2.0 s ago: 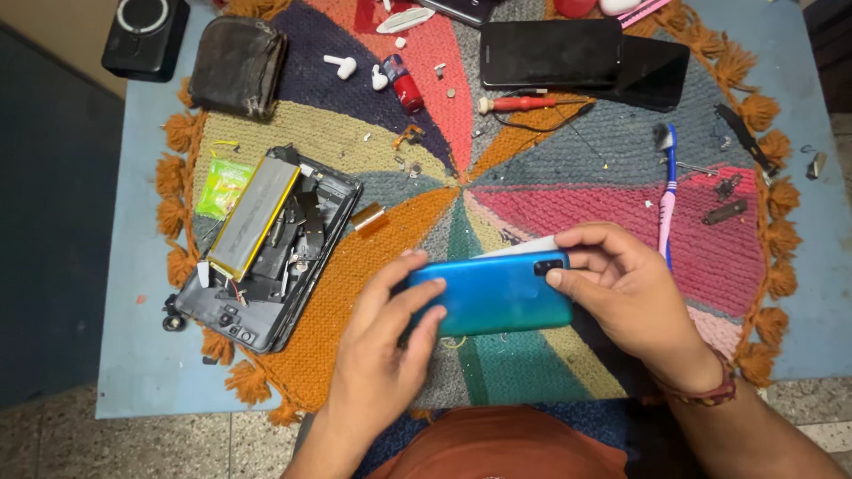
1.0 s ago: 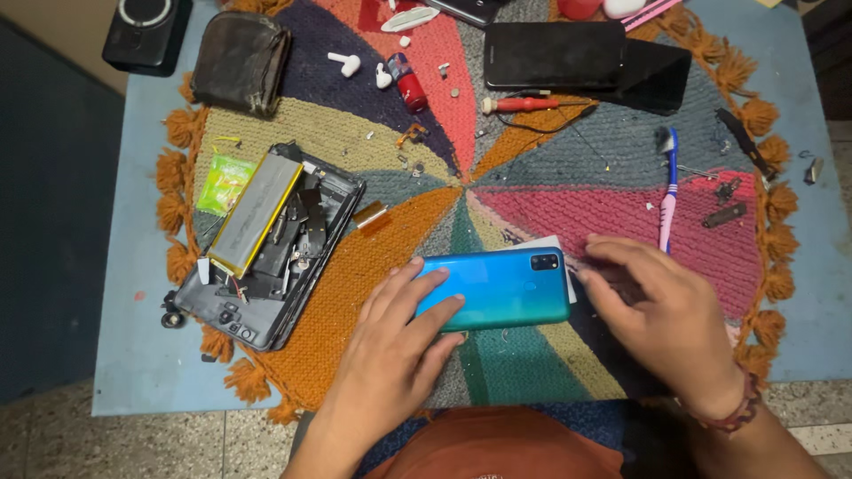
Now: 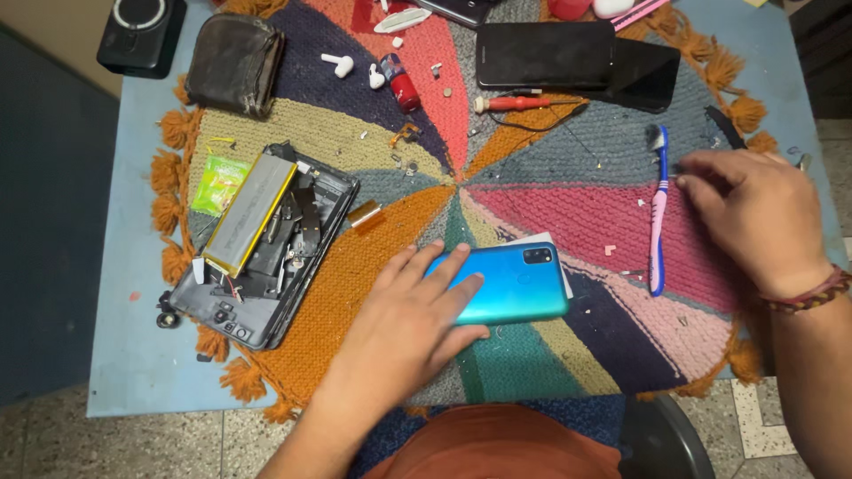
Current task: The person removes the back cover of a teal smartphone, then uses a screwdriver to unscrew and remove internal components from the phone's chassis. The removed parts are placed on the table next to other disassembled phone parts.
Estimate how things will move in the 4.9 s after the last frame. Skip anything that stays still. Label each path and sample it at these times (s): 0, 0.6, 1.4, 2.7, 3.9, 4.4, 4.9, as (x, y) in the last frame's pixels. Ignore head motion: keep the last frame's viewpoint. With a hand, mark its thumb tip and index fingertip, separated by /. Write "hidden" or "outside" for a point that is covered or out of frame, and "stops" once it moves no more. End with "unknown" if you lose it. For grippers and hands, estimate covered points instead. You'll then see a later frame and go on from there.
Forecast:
smartphone body: (490, 283) (499, 247) (505, 260) (492, 294) (499, 317) (503, 341) (498, 322)
teal phone back cover: (490, 283) (502, 250) (508, 262) (525, 300) (531, 329) (533, 349) (521, 333)
thin metal pry strip: (679, 169) hidden hidden (615, 200) stops
left hand: (485, 333)/(476, 275) (481, 272)/(464, 253) (491, 284)/(478, 260) (500, 281)/(512, 245) (509, 310)/(521, 260) (515, 336)/(535, 275) (494, 279)/(526, 270)
right hand: (686, 178)/(689, 174) (659, 226)/(654, 209) (580, 277)/(574, 222) (537, 391)/(568, 393) (518, 349)/(575, 334) (557, 290)/(602, 279) (534, 309)/(581, 291)

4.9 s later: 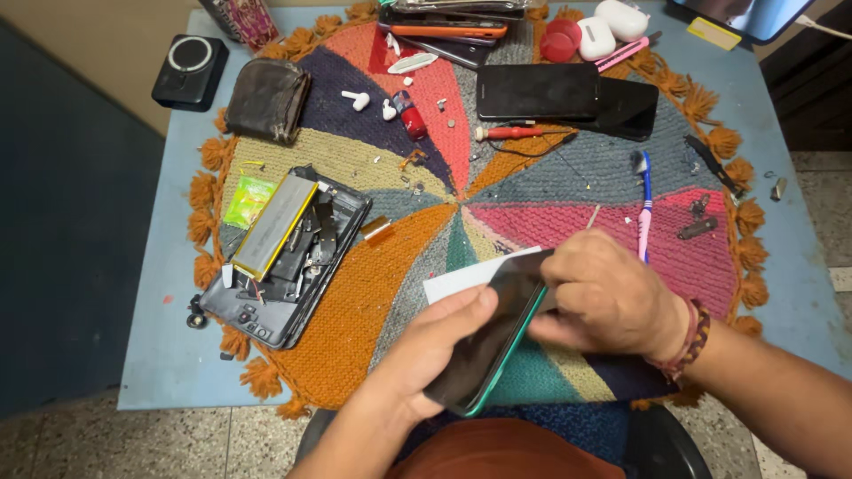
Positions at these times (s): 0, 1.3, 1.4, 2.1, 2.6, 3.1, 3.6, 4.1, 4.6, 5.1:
smartphone body: (493, 333) (493, 304) (492, 316) (498, 330) (505, 342) (514, 349) (523, 330) (531, 334) (499, 322) (460, 276)
teal phone back cover: (514, 343) (525, 307) (515, 321) (515, 333) (523, 348) (521, 351) (529, 330) (537, 336) (494, 322) (460, 273)
left hand: (489, 293)/(520, 287) (480, 273)/(507, 257) (472, 290)/(504, 279) (521, 352)/(523, 293) (525, 371)/(530, 308) (512, 366)/(542, 343) (524, 351)/(550, 342) (526, 370)/(562, 322) (473, 323)/(527, 306) (355, 296)/(461, 251)
right hand: (526, 319)/(565, 299) (527, 379)/(520, 348) (516, 332)/(569, 293) (534, 316)/(584, 302) (545, 329)/(603, 307) (548, 343)/(606, 292) (555, 332)/(603, 273) (560, 333)/(608, 267) (528, 309)/(559, 263) (518, 301)/(513, 250)

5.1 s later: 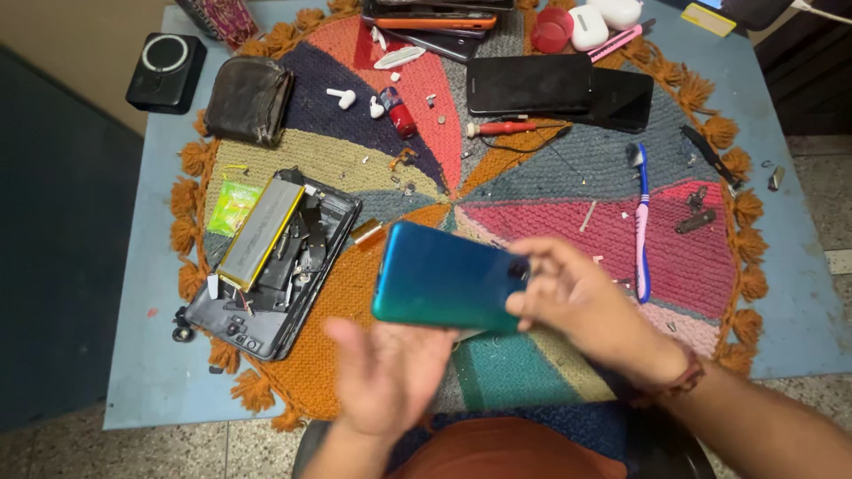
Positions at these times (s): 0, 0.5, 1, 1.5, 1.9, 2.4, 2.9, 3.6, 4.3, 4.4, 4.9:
smartphone body: (453, 279) (484, 290) (486, 294) (508, 319) (505, 329) (507, 333) (508, 324) (512, 329) (511, 339) (515, 339) (484, 303)
teal phone back cover: (453, 277) (487, 289) (490, 293) (519, 319) (517, 331) (525, 342) (528, 332) (534, 333) (525, 341) (528, 341) (478, 302)
left hand: (342, 311)/(452, 257) (473, 300)/(488, 250) (495, 336)/(477, 230) (516, 370)/(504, 263) (510, 382)/(500, 280) (524, 381)/(509, 280) (527, 368)/(502, 273) (528, 375)/(519, 286) (510, 391)/(515, 289) (507, 394)/(513, 292) (473, 333)/(490, 254)
right hand: (513, 303)/(505, 251) (509, 346)/(530, 222) (496, 419)/(505, 272) (533, 348)/(533, 327) (538, 358)/(537, 347) (541, 361)/(548, 349) (542, 317)/(556, 308) (534, 313)/(576, 275) (543, 321)/(605, 276) (545, 322)/(607, 274) (519, 331)/(525, 226)

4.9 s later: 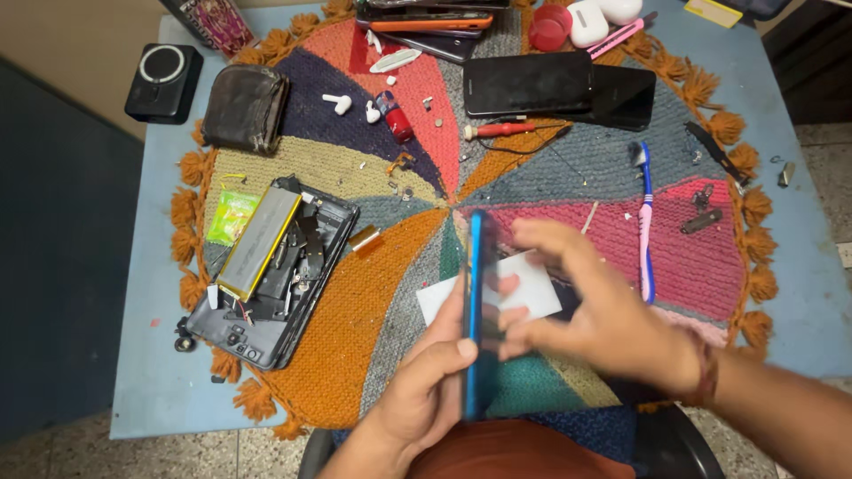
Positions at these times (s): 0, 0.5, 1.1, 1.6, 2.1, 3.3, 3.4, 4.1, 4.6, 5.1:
smartphone body: (481, 313) (467, 304) (451, 300) (451, 298) (460, 305) (462, 360) (460, 356) (476, 325) (475, 326) (480, 334)
teal phone back cover: (474, 313) (475, 301) (488, 289) (539, 259) (549, 207) (527, 169) (527, 169) (527, 169) (526, 157) (529, 168)
white rectangular card: (506, 290) (506, 290) (506, 290) (506, 290) (506, 290) (500, 254) stops
left hand: (468, 345)/(488, 262) (467, 337)/(471, 252) (436, 321)/(471, 267) (439, 321)/(468, 268) (444, 328)/(479, 266) (433, 370)/(464, 310) (436, 360)/(465, 309) (464, 343)/(472, 289) (458, 380)/(466, 312) (460, 378)/(480, 316)
right hand: (519, 340)/(522, 233) (508, 422)/(493, 305) (519, 403)/(510, 289) (583, 310)/(579, 241) (624, 218)/(613, 188) (529, 296)/(521, 225) (552, 278)/(549, 222) (593, 220)/(593, 191) (533, 130)/(524, 120) (542, 141)/(531, 130)

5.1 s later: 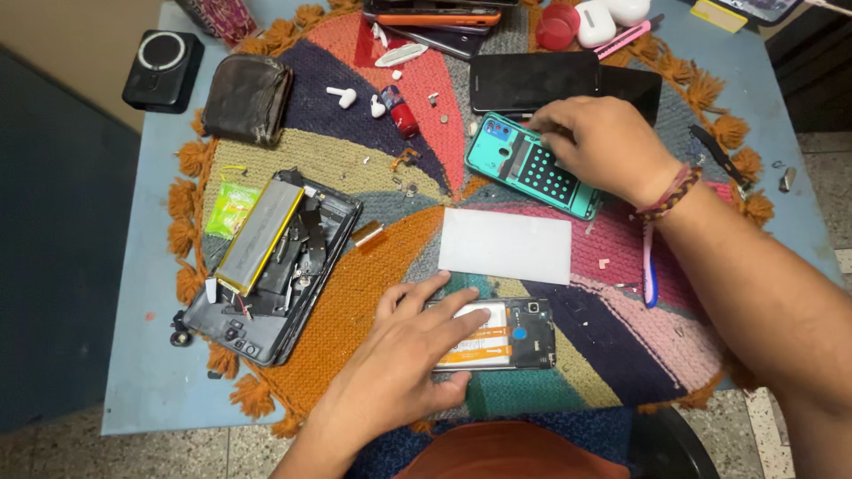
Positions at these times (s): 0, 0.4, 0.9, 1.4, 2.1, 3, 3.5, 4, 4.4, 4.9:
teal phone back cover: (535, 166) (526, 194) (510, 251) stops
red screwdriver: (508, 128) (508, 128) (508, 128) (508, 128) (508, 128) (508, 140) (592, 103) (575, 263) (554, 274) (549, 284)
right hand: (548, 139)/(537, 127) (544, 162)/(534, 157) (514, 247)/(505, 230) (498, 272)/(504, 261) (576, 174)/(569, 150) (522, 147)/(520, 133) (581, 119)/(590, 104) (572, 283)/(565, 257) (552, 295)/(552, 263) (546, 303)/(545, 280)

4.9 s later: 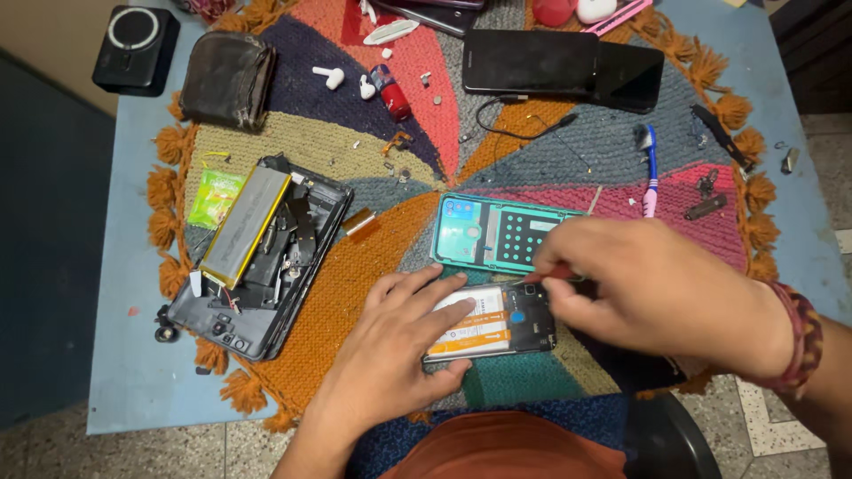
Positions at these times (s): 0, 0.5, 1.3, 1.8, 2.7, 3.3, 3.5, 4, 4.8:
right hand: (548, 292)/(547, 267) (529, 305)/(537, 294) (544, 304)/(547, 285) (543, 305)/(552, 283) (565, 307)/(512, 284) (555, 312)/(532, 283) (583, 310)/(545, 294) (592, 300)/(573, 272) (595, 294)/(588, 267)

